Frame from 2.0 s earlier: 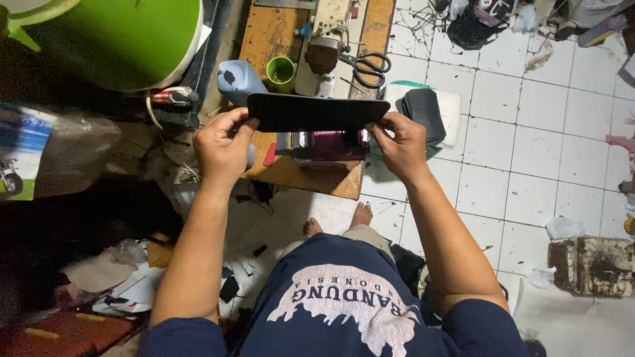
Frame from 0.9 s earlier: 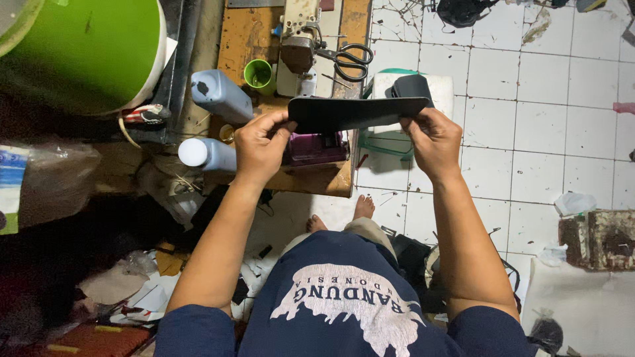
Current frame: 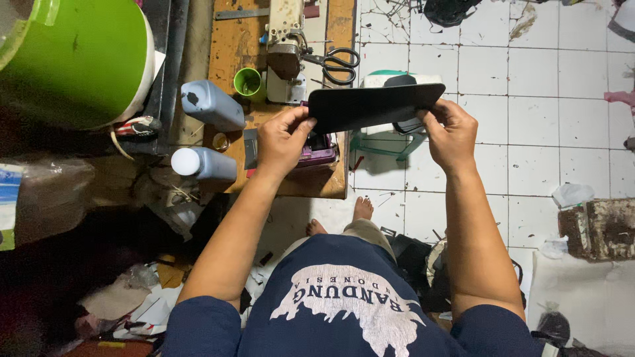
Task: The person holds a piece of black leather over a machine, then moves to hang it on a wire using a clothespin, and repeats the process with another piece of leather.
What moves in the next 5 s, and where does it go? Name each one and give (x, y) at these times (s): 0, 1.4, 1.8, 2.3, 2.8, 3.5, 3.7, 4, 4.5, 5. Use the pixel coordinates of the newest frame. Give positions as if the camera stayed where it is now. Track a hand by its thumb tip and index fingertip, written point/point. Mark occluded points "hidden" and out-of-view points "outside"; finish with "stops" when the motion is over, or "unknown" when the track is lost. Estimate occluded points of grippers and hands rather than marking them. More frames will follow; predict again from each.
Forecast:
black leather piece: (375, 107) (347, 89) (336, 77) (337, 82) (342, 82) (343, 83) (342, 85) (347, 88) (348, 88) (338, 86)
left hand: (309, 126)/(312, 119) (300, 134)/(295, 114) (272, 118)/(271, 106) (277, 111)/(278, 104) (284, 110)/(287, 102) (282, 119)/(287, 111) (289, 121)/(292, 114) (297, 124)/(298, 119) (307, 130)/(308, 123) (308, 129)/(302, 127)
right hand: (422, 116)/(425, 106) (360, 137)/(372, 116) (348, 123)/(358, 104) (346, 121)/(355, 102) (348, 119)/(357, 101) (359, 120)/(365, 106) (362, 119)/(367, 108) (365, 118)/(374, 109) (371, 114)/(378, 108) (367, 106)/(373, 101)

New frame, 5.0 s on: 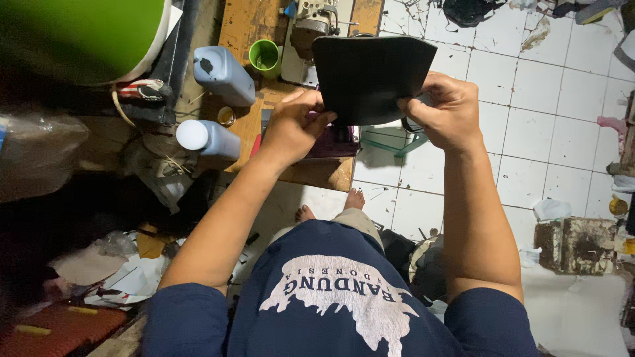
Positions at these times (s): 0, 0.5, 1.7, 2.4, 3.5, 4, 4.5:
black leather piece: (373, 79) (359, 80) (340, 84) (313, 101) (375, 104) (396, 96) (398, 91)
left hand: (333, 120)/(328, 118) (330, 116)/(316, 100) (284, 88)/(282, 86) (255, 119)/(252, 116) (308, 129)/(307, 122) (333, 122)/(331, 118) (338, 122)/(331, 111)
right hand: (399, 105)/(408, 101) (402, 101)/(405, 97) (364, 136)/(374, 101) (357, 128)/(364, 117) (408, 123)/(419, 115) (433, 114)/(443, 107) (453, 112)/(453, 102)

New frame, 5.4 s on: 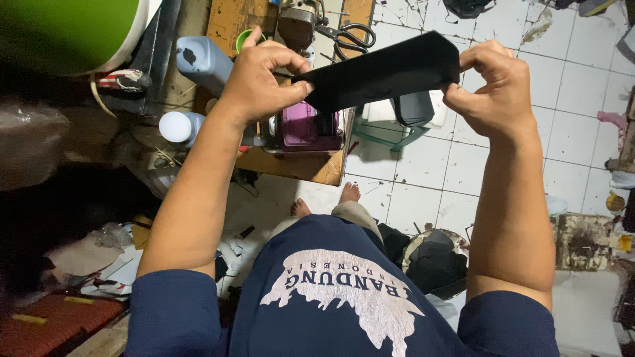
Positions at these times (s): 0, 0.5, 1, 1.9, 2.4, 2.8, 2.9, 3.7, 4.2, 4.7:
black leather piece: (380, 72) (361, 67) (359, 74) (343, 76) (352, 81) (387, 90) (395, 98) (401, 184) (415, 203) (451, 195)
left hand: (310, 91)/(306, 82) (294, 106)/(291, 95) (316, 115)/(309, 104) (325, 119)/(316, 114) (342, 121)/(328, 115) (323, 113)/(330, 113) (332, 127)/(326, 115) (333, 195)/(343, 182) (406, 232)/(423, 182) (433, 197)/(463, 167)
right hand: (453, 90)/(456, 80) (433, 70)/(432, 60) (431, 69)/(422, 57) (399, 56)/(379, 39) (406, 69)/(385, 54) (461, 95)/(458, 76) (469, 112)/(474, 95) (450, 196)/(467, 192) (453, 209)/(454, 203) (463, 202)/(477, 177)

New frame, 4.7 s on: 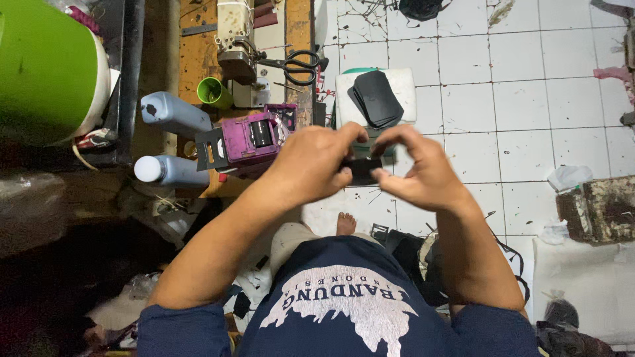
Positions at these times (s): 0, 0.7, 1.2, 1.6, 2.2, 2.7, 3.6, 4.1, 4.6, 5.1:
black leather piece: (361, 171) (330, 119) (313, 111) (303, 108) (289, 104) (291, 102) (278, 98) (269, 102) (273, 95) (284, 94)
left hand: (345, 176)/(360, 143) (282, 126)/(280, 79) (258, 134)/(249, 99) (251, 131)/(243, 126) (237, 125)/(236, 117) (244, 122)/(240, 116) (252, 133)/(250, 128) (253, 133)/(247, 123) (261, 129)/(256, 121) (259, 131)/(255, 123)
right hand: (379, 175)/(379, 149) (368, 156)/(384, 116) (372, 116)/(382, 105) (361, 103)/(366, 93) (342, 99)/(345, 90) (346, 93)/(347, 85) (309, 82)/(303, 79) (290, 83)/(279, 79) (288, 90)/(277, 51) (302, 132)/(300, 96)

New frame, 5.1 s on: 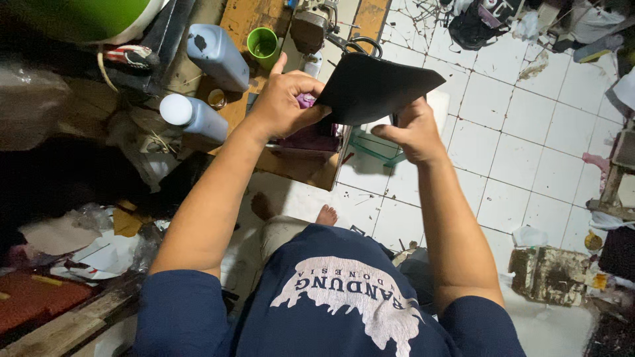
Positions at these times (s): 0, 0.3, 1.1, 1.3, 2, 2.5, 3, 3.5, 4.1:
black leather piece: (375, 87) (374, 81) (350, 69) (343, 67) (310, 69) (300, 80) (307, 84) (308, 89) (347, 96)
left hand: (332, 116)/(329, 105) (333, 115)/(329, 106) (321, 105)/(318, 91) (308, 85)/(301, 71) (269, 82)/(259, 78) (252, 95)/(253, 91) (259, 103)/(252, 100) (261, 108)/(253, 106) (296, 118)/(291, 112)
right hand: (377, 134)/(388, 96) (371, 120)/(381, 110) (378, 108)/(382, 102) (374, 105)/(382, 101) (362, 97)/(362, 89) (347, 99)/(349, 88) (353, 126)/(357, 87) (346, 120)/(353, 114) (382, 125)/(391, 124)

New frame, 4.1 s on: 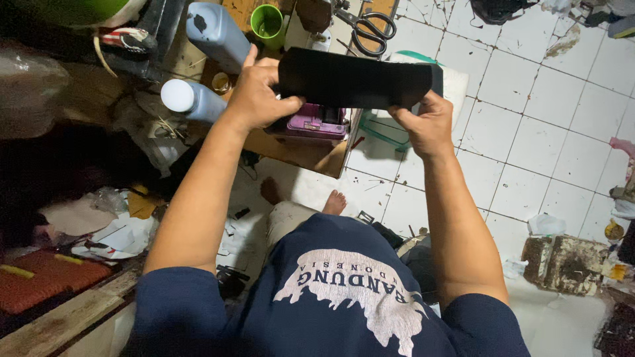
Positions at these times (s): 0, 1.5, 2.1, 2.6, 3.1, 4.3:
black leather piece: (355, 80) (400, 77) (380, 60) (370, 60) (367, 62) (366, 63)
left hand: (301, 105)/(296, 98) (338, 76)/(347, 54) (306, 80)/(316, 57) (309, 94)/(314, 68) (326, 104)/(322, 85) (336, 101)/(338, 74)
right hand: (394, 112)/(402, 111) (446, 107)/(452, 102) (450, 87)/(453, 77) (433, 76)/(438, 61) (430, 67)/(423, 50) (419, 60)/(407, 43)

